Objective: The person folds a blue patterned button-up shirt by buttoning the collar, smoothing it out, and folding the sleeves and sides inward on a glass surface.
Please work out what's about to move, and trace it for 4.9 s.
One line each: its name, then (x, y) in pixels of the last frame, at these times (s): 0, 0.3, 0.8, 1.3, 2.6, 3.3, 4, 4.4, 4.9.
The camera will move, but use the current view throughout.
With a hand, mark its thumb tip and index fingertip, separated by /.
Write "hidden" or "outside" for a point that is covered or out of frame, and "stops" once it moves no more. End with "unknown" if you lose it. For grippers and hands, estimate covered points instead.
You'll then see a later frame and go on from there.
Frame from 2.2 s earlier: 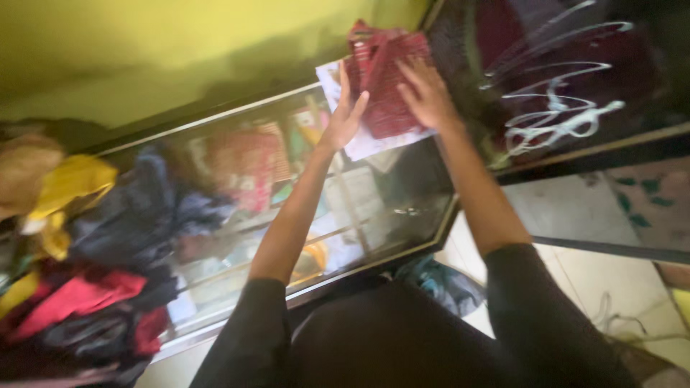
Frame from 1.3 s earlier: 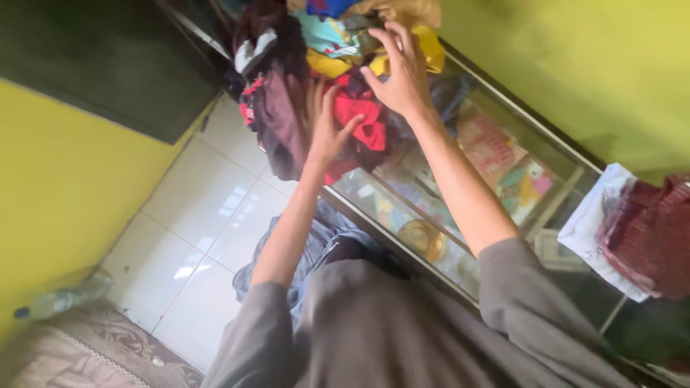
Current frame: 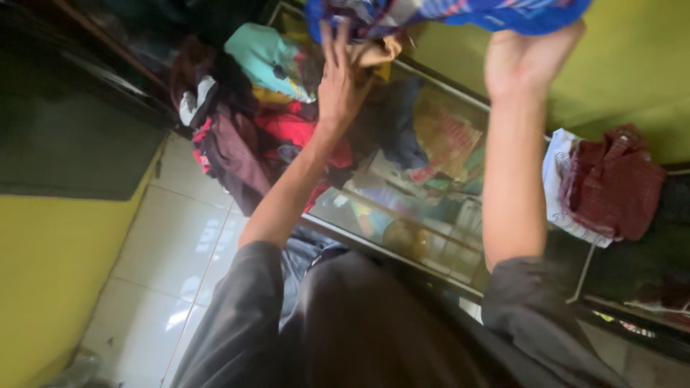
blue plaid button-up shirt: (453, 13) (510, 45) (519, 115) (533, 150) (404, 98) (404, 98) (461, 133) (551, 163) (607, 170)
tan garment: (377, 51) (381, 91) (293, 31) (377, 66) (371, 81) (305, 52) (291, 57) stops
yellow printed shirt: (484, 118) (484, 118) (292, 51) (387, 40) (298, 22) (222, 84) (216, 91) stops
left hand: (374, 81)/(352, 29) (347, 90)/(372, 75) (169, 16)/(136, 1) (314, 65)/(291, 29) (326, 119)/(301, 78) (289, 127)/(282, 123) (415, 163)/(406, 114) (465, 135)/(467, 141) (420, 44)/(446, 33)
right hand: (565, 1)/outside (631, 68)/(625, 58) (623, 103)/(598, 86) (611, 138)/(584, 132) outside (244, 52)/(243, 45) (477, 142)/(484, 139) (626, 156)/(605, 136) (678, 170)/(647, 194)

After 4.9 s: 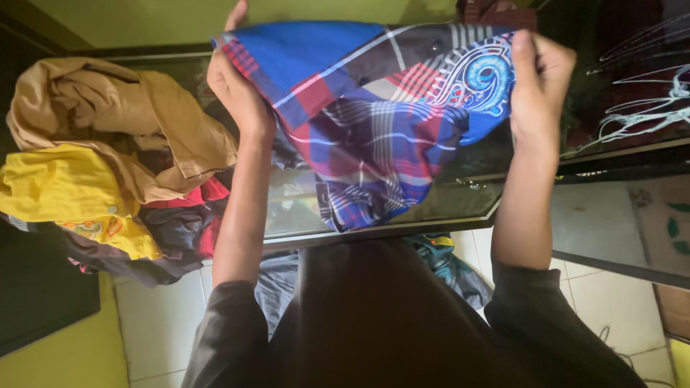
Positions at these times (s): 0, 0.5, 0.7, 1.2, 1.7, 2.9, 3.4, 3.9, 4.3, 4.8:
blue plaid button-up shirt: (367, 113) (339, 124) (349, 139) (350, 147) (376, 147) (369, 153) (363, 146) (366, 152) (371, 162) (370, 169)
left hand: (222, 46)/(242, 21) (200, 48)/(217, 64) (291, 106)/(263, 80) (300, 114)/(294, 94) (299, 123)/(299, 107) (305, 175)/(288, 167) (346, 212)/(355, 207) (350, 193)/(337, 148) (309, 168)/(313, 156) (369, 160)/(364, 135)
right hand: (519, 37)/(511, 71) (430, 127)/(435, 120) (405, 119)/(402, 111) (389, 150)/(393, 124) (449, 123)/(449, 115) (439, 178)/(445, 153) (399, 159)/(407, 171) (388, 200)/(396, 160) (412, 180)/(413, 164) (376, 156)/(376, 127)

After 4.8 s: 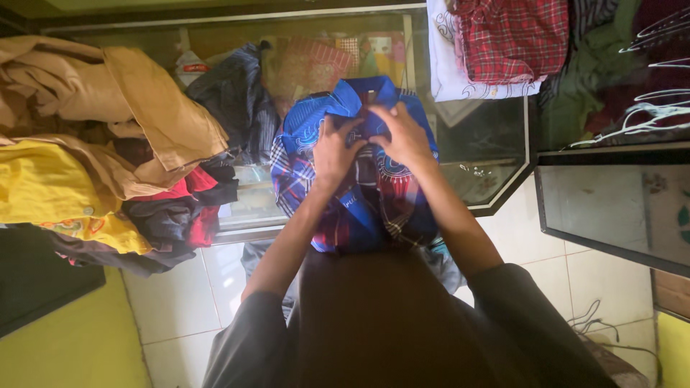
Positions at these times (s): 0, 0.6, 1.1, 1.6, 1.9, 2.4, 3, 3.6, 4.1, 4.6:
left hand: (363, 144)/(358, 116) (362, 137)/(359, 132) (352, 121)/(351, 107) (360, 138)/(354, 129) (360, 137)/(355, 129) (363, 141)/(360, 131) (367, 143)/(366, 134) (364, 144)/(362, 136) (364, 147)/(364, 137) (365, 134)/(365, 122)
right hand: (371, 140)/(371, 108) (374, 119)/(392, 93) (366, 132)/(384, 125) (388, 123)/(389, 124) (369, 134)/(373, 129) (381, 139)/(381, 131) (378, 139)/(378, 132) (371, 141)/(375, 134) (369, 146)/(373, 137) (371, 133)/(371, 126)

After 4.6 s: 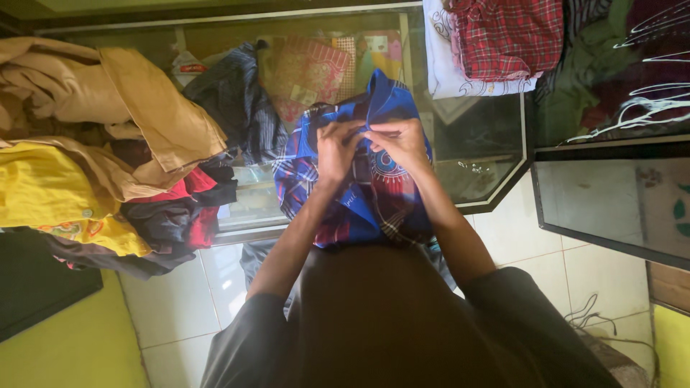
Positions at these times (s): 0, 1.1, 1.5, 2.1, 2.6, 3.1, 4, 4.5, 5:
left hand: (363, 134)/(363, 123) (368, 151)/(360, 126) (356, 152)/(358, 135) (355, 150)/(344, 136) (358, 151)/(355, 142) (345, 145)/(343, 138) (360, 167)/(366, 149) (363, 158)/(362, 148) (362, 149)/(370, 134)
right hand: (369, 134)/(369, 126) (374, 108)/(376, 94) (390, 133)/(391, 125) (357, 159)/(372, 144) (369, 148)/(373, 142) (373, 144)/(374, 137) (380, 149)/(382, 138) (377, 157)/(384, 154) (376, 138)/(383, 133)

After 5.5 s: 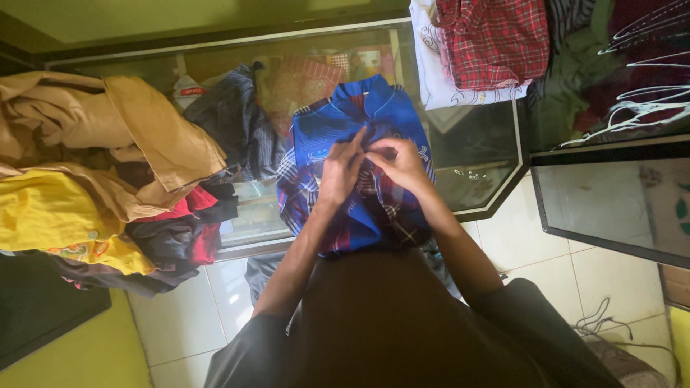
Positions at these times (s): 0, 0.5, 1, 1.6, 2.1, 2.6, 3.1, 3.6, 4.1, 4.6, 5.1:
blue plaid button-up shirt: (363, 170) (361, 169) (363, 164) (364, 166) (360, 143) stops
left hand: (362, 156)/(363, 126) (363, 148)/(358, 134) (365, 146)/(350, 140) (354, 130)/(350, 127) (353, 134)/(352, 124) (362, 121)/(358, 118) (360, 126)/(356, 122) (358, 126)/(358, 122) (362, 125)/(362, 120) (361, 129)/(359, 126) (364, 126)/(367, 104)
right hand: (369, 156)/(371, 149) (368, 156)/(368, 145) (370, 148)/(374, 147) (368, 111)/(367, 103) (380, 117)/(387, 99) (378, 119)/(387, 116) (367, 122)/(377, 122) (366, 130)/(372, 120) stops

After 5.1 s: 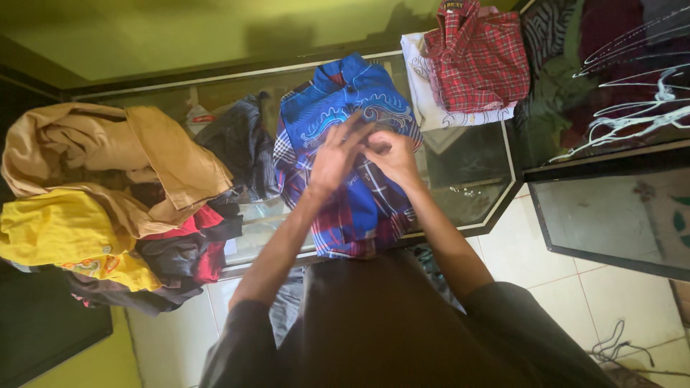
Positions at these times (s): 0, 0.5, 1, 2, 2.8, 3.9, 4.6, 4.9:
blue plaid button-up shirt: (356, 162) (353, 165) (352, 158) (348, 155) (350, 153) (344, 158) (344, 157) (333, 157)
left hand: (356, 143)/(358, 123) (359, 147)/(360, 141) (361, 152)/(359, 148) (341, 180)/(336, 178) (321, 182)/(314, 182) (350, 195)/(344, 172) (307, 173)/(309, 166) (274, 147)/(283, 138)
right hand: (363, 150)/(368, 140) (365, 145)/(366, 136) (380, 144)/(382, 135) (406, 166)/(407, 154) (399, 174)/(409, 162) (386, 173)/(382, 160) (397, 169)/(398, 184) (387, 194)/(393, 189)

